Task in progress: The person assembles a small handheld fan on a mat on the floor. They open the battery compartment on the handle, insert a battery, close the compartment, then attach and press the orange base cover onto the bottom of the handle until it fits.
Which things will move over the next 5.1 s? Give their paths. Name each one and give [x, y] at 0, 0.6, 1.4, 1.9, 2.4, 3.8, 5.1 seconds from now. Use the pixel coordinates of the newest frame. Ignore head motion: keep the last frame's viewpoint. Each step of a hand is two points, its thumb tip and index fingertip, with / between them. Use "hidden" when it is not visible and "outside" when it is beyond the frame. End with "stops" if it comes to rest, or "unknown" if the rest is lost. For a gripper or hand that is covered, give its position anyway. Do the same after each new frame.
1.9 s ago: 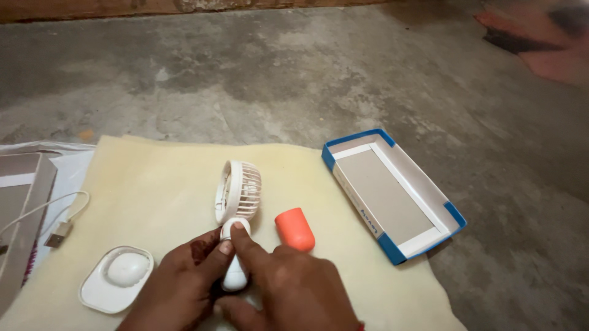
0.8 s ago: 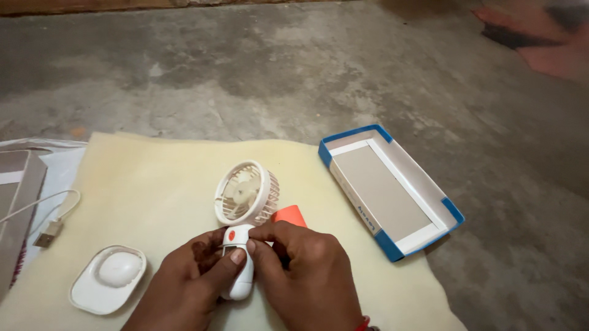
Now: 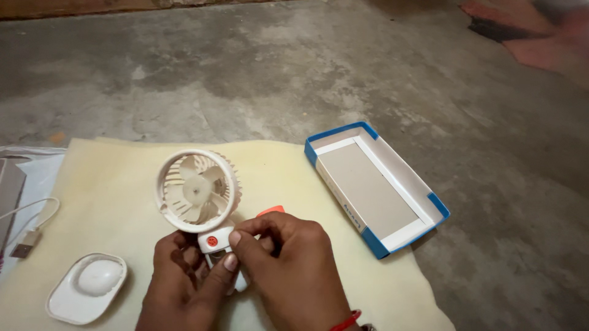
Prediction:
white handheld fan: [210, 227] [222, 227] [218, 222] [224, 222] [228, 212] [233, 209] [236, 204]
left hand: [228, 258]/[203, 227] [227, 264]/[214, 230] [223, 258]/[210, 224] [229, 259]/[213, 225] [210, 243]/[214, 231] [215, 244]/[219, 216] [221, 251]/[222, 216]
right hand: [233, 236]/[235, 238] [247, 243]/[251, 242] [240, 242]/[247, 240] [246, 240]/[242, 249] [244, 235]/[246, 227] [249, 231]/[253, 234] [251, 225]/[252, 232]

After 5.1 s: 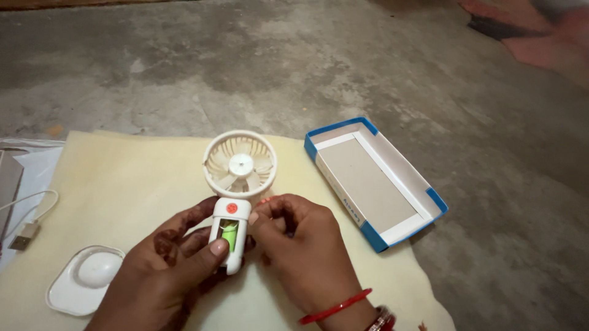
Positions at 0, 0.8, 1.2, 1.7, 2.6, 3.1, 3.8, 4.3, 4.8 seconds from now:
white handheld fan: [235, 197] [236, 197] [232, 201] [239, 198] [238, 198] [230, 200] [228, 202] [225, 202] [184, 178]
left hand: [220, 244]/[220, 209] [220, 244]/[222, 211] [211, 239]/[221, 217] [223, 247]/[220, 207] [222, 249]/[219, 209] [213, 249]/[211, 215] [208, 245]/[211, 219] [219, 247]/[214, 215] [179, 217]/[158, 201]
right hand: [251, 218]/[252, 224] [254, 219]/[251, 225] [248, 225]/[255, 222] [256, 219]/[253, 228] [257, 222]/[254, 230] [248, 229]/[254, 230] [245, 224]/[250, 218] [246, 219]/[242, 228] [254, 230]/[257, 206]

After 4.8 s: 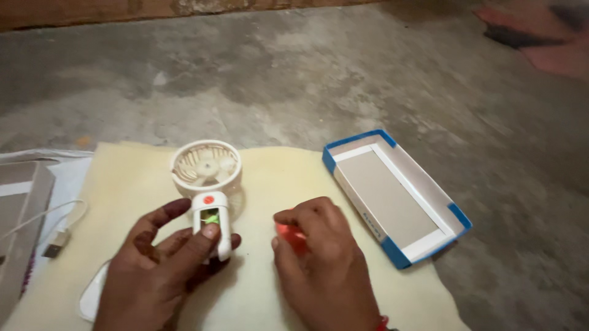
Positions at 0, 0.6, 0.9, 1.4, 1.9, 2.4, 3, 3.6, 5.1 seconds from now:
white handheld fan: [209, 191] [215, 200] [217, 198] [195, 190] [190, 194] [176, 200] [153, 191] [186, 198] [193, 193]
orange handle cover: [292, 236] [283, 233] [288, 237] [267, 239] [245, 252] [243, 246] [272, 223] [273, 236] [284, 220]
left hand: [205, 230]/[184, 213] [205, 233]/[205, 213] [196, 231]/[206, 204] [191, 231]/[162, 197] [186, 233]/[167, 222] [182, 227]/[200, 211] [179, 229]/[188, 209] [188, 231]/[197, 212] [160, 226]/[199, 216]
right hand: [279, 244]/[281, 220] [279, 260]/[280, 229] [278, 248]/[288, 216] [252, 252]/[268, 214] [233, 273]/[247, 229] [238, 268]/[255, 221] [300, 213]/[274, 214] [307, 222]/[266, 213] [312, 210]/[275, 216]

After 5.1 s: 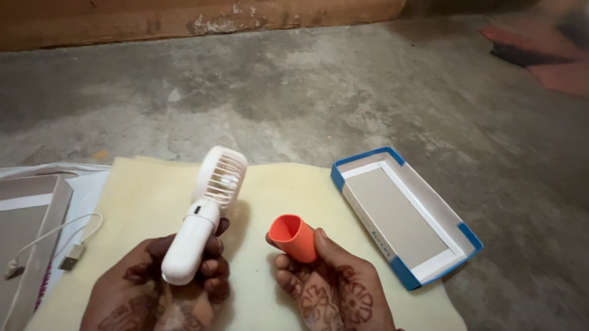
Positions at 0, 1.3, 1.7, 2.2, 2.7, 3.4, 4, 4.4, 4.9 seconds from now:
white handheld fan: [206, 210] [184, 221] [184, 223] [187, 225] [187, 229] [199, 220] [191, 228] [200, 229] [200, 229]
orange handle cover: [294, 238] [272, 251] [250, 261] [240, 262] [246, 266] [257, 262] [263, 271] [251, 267] [265, 271]
left hand: [174, 242]/[211, 232] [202, 236]/[209, 230] [202, 235]/[208, 236] [206, 238]/[214, 239] [215, 243]/[218, 246] [219, 241]/[229, 241] [225, 247]/[225, 239] [224, 248]/[231, 246] [226, 251]/[231, 246]
right hand: [322, 229]/[285, 234] [263, 279]/[282, 237] [261, 290]/[250, 272] [254, 295]/[230, 275] [250, 294]/[231, 276] [250, 286]/[239, 276] [252, 290]/[259, 265] [256, 293]/[247, 286] [249, 290]/[260, 265]

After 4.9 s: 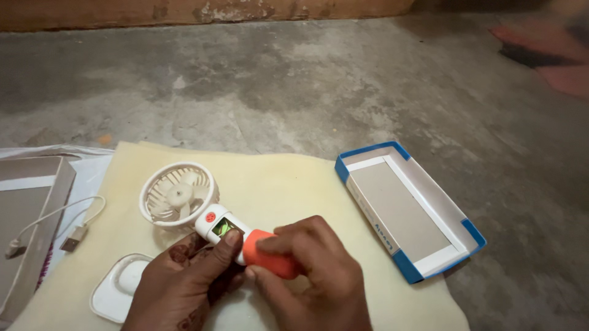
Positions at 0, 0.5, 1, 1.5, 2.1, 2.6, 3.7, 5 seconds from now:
white handheld fan: [203, 212] [203, 209] [210, 203] [199, 208] [199, 214] [203, 214] stops
orange handle cover: [270, 256] [268, 252] [266, 245] [270, 255] [256, 245] [265, 255] stops
left hand: [229, 235]/[233, 231] [223, 231]/[232, 225] [214, 222]/[233, 237] [208, 224]/[225, 230] [211, 226]/[227, 237] stops
right hand: [253, 273]/[265, 249] [257, 274]/[262, 259] [264, 267]/[259, 262] [253, 269]/[270, 242] [258, 275]/[251, 256] [251, 276]/[268, 233] [258, 277]/[265, 232] [252, 276]/[258, 240]

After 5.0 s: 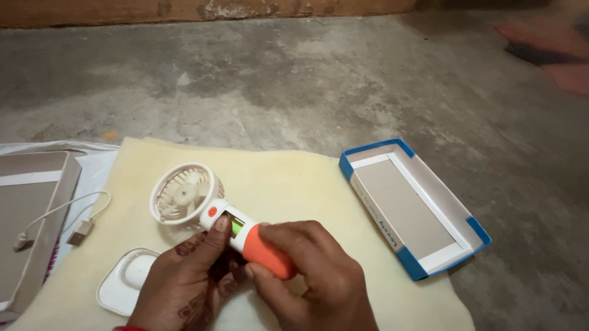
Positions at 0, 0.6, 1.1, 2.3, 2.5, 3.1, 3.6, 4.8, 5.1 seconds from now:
left hand: [214, 221]/[233, 234] [215, 216]/[234, 231] [220, 222]/[235, 245] [227, 220]/[238, 243] [225, 222]/[239, 243] [223, 222]/[237, 241] [224, 221]/[241, 239] [219, 219]/[237, 235] [208, 218]/[230, 235]
right hand: [255, 268]/[262, 233] [254, 272]/[258, 235] [258, 272]/[256, 244] [262, 276]/[252, 249] [256, 280]/[267, 240] [252, 279]/[265, 235] [252, 272]/[275, 230] [250, 278]/[279, 222] [259, 278]/[272, 234]

